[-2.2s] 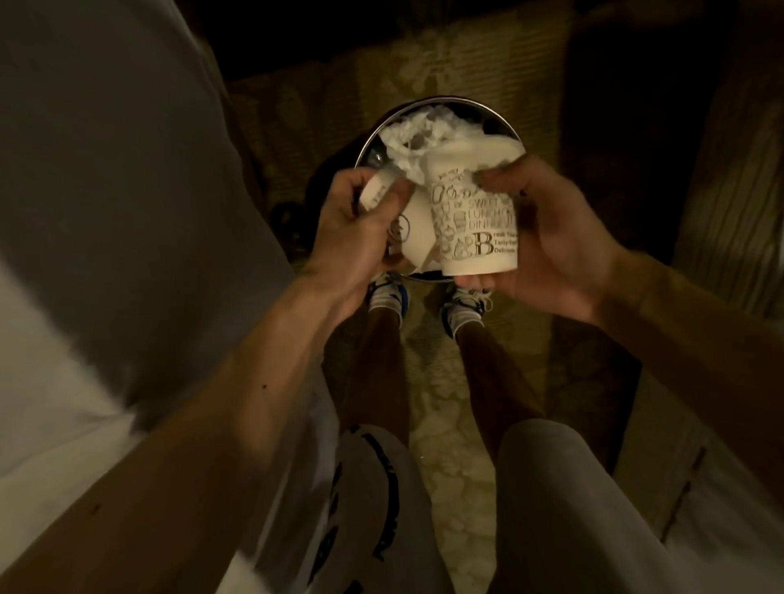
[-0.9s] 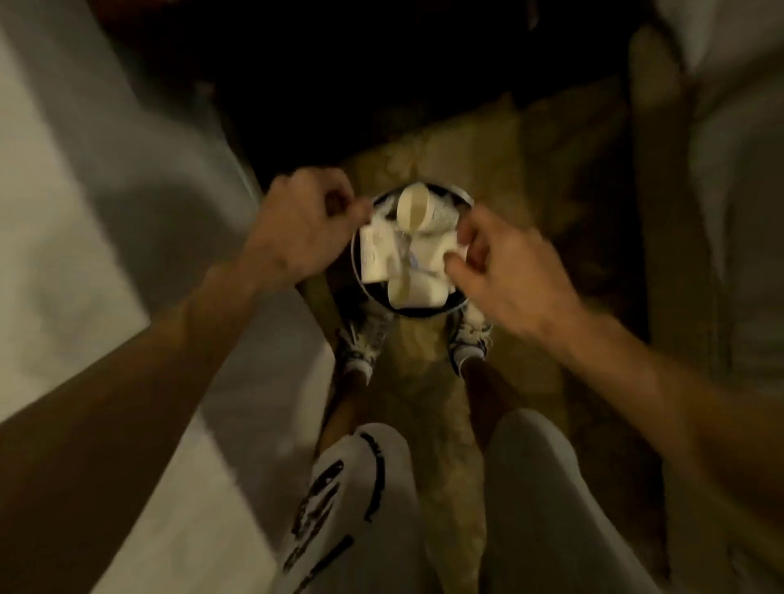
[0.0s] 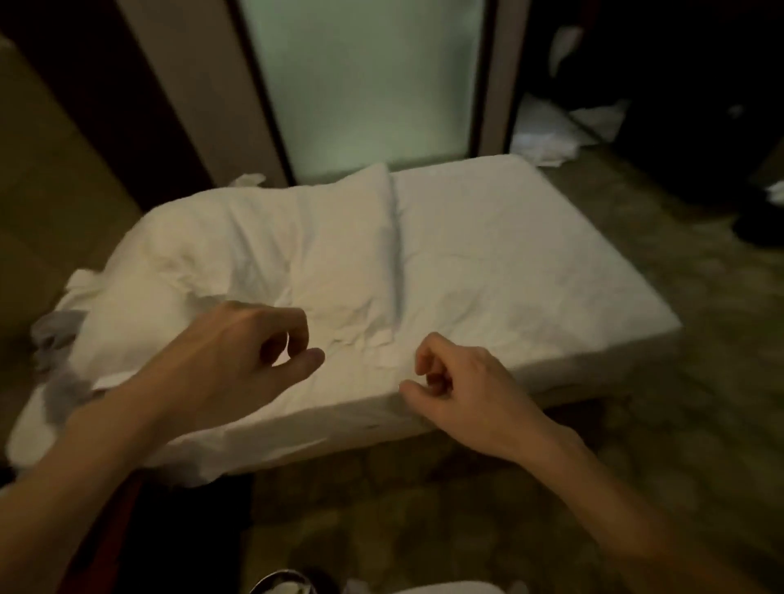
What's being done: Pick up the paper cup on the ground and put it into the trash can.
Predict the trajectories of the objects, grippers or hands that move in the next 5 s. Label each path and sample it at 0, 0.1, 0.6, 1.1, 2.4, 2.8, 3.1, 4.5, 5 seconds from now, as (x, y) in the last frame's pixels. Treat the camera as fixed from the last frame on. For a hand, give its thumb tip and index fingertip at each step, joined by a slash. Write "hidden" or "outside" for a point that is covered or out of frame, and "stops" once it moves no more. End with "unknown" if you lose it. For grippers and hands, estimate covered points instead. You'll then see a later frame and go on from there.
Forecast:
left hand: (304, 363)/(276, 375) (449, 334)/(414, 343) outside outside outside outside outside outside unknown
right hand: (380, 393)/(401, 388) (501, 367)/(528, 368) outside outside outside outside outside unknown

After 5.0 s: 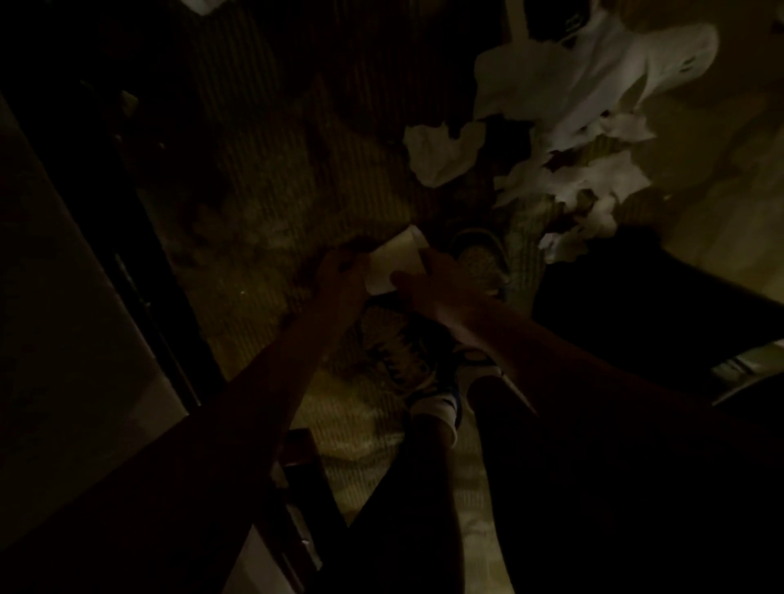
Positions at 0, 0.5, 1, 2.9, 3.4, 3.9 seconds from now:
white paper cup with small drawing: (440, 257) (527, 242) (637, 225) hidden outside outside
small crumpled tissue: (442, 153) (442, 157) (443, 161) hidden (646, 310) (719, 441)
torn white tissue: (583, 186) (583, 186) (583, 186) hidden (764, 387) outside

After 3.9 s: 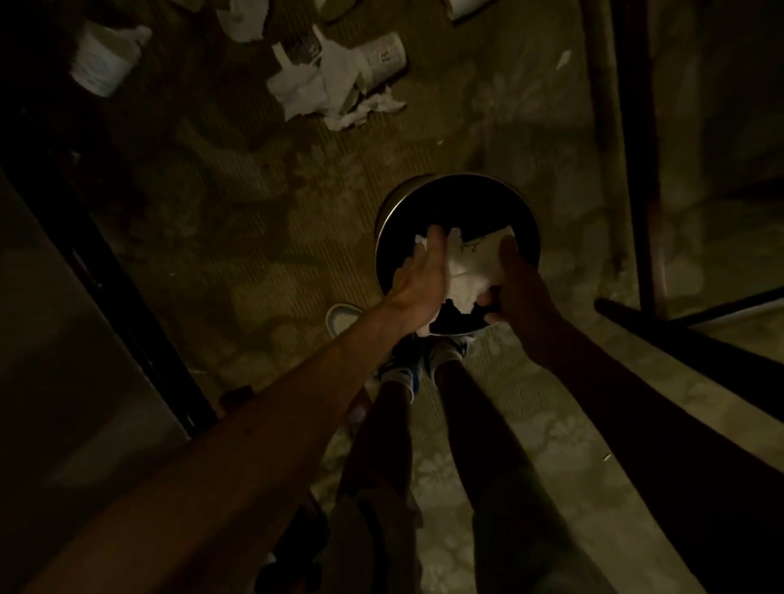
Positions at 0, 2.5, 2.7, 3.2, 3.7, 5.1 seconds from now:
large white tissue: (316, 83) (338, 78) (341, 85) (319, 79) (295, 72) hidden
left hand: (443, 225)/(446, 236) (325, 103)/(354, 82) (331, 80)/(357, 61) (336, 25)/(344, 66) outside/(320, 31) (270, 30)/(275, 3)
right hand: (504, 241)/(484, 252) (357, 106)/(360, 92) (358, 99)/(355, 91) (367, 56)/(324, 53) (370, 93)/(353, 102) (314, 29)/(265, 36)

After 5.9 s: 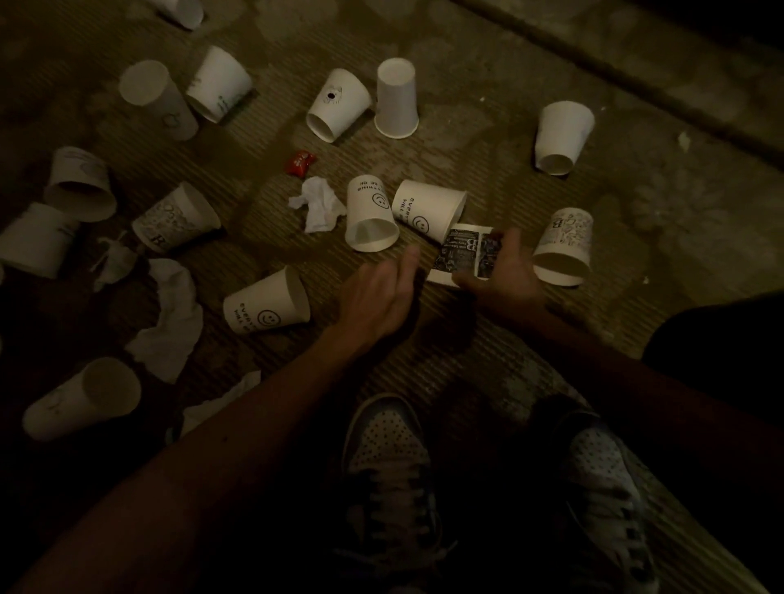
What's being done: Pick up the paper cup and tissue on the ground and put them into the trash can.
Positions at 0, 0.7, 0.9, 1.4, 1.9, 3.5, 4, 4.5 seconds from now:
large white tissue: hidden (593, 206) outside hidden hidden hidden hidden hidden
flattened black printed paper cup: (467, 255) (675, 153) outside outside hidden hidden hidden hidden
paper cup with black lettering: (565, 246) (565, 246) (565, 246) (565, 246) (565, 246) (607, 223) (584, 214) (556, 202)
white paper cup with small drawing: (562, 137) (562, 137) (562, 137) (562, 137) hidden (569, 133) (536, 162) (491, 219)
smiley paper cup: (429, 209) (429, 209) (429, 209) (429, 209) (429, 209) (429, 209) (429, 209) (406, 196)
folded white tissue: (450, 261) (595, 232) outside hidden hidden hidden hidden hidden
left hand: (413, 254)/(399, 274) (607, 151)/(624, 83) outside outside outside (585, 149)/(541, 147) (535, 120)/(515, 156) (471, 153)/(464, 196)
right hand: (450, 274)/(492, 238) (668, 169)/(715, 105) unknown

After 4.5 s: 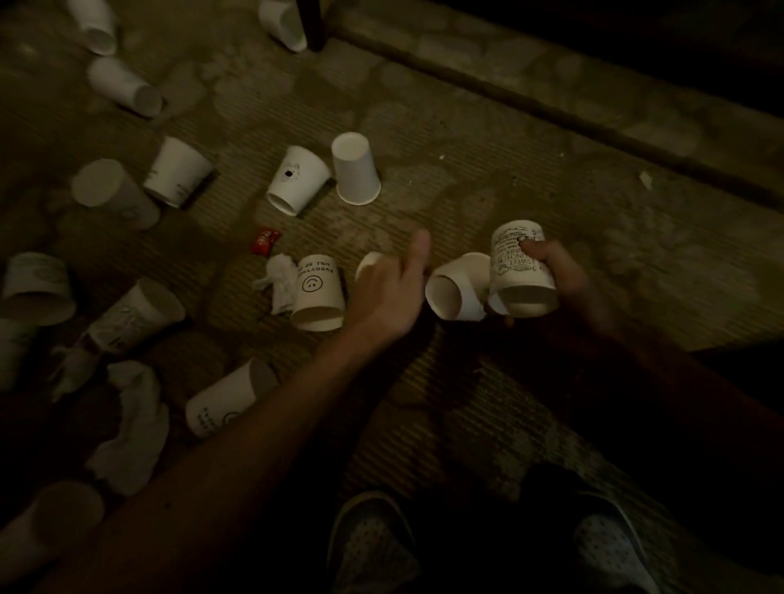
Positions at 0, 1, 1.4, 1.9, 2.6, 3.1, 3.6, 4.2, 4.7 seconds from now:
paper cup with black lettering: (522, 268) (547, 239) hidden outside hidden hidden hidden hidden hidden
white paper cup with small drawing: (459, 288) (486, 266) hidden outside hidden hidden hidden hidden hidden
smiley paper cup: (371, 269) (409, 266) outside outside hidden hidden hidden hidden hidden
smiley paper cup: (317, 291) (317, 291) (317, 291) (317, 291) (317, 291) (317, 291) (320, 292) (355, 276) (355, 276)
left hand: (426, 232)/(428, 267) (415, 227)/(388, 242) unknown
right hand: (515, 244)/(488, 267) (537, 218)/(519, 246) unknown

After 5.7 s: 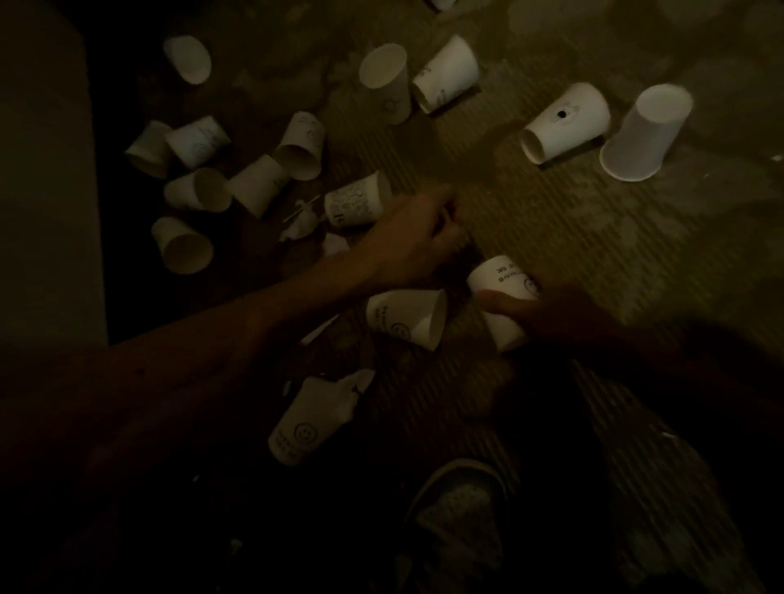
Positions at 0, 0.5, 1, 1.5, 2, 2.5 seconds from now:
smiley paper cup: (506, 301) (461, 379) (468, 378) (481, 325) (492, 319) (490, 278)
pointed piece of white tissue: (348, 388) (348, 388) (358, 373) hidden hidden hidden
long white tissue: (331, 251) (331, 251) (331, 251) (338, 276) (343, 275) (308, 263)
left hand: (462, 219)/(461, 223) (379, 383)/(350, 374) (369, 363)/(363, 349) (323, 274)/(321, 251) (350, 297)/(347, 294) (303, 216)/(297, 232)
right hand: (476, 287)/(522, 266) (425, 378)/(456, 338) (432, 379)/(459, 338) (449, 315)/(473, 293) (463, 306)/(484, 289) (459, 260)/(493, 252)

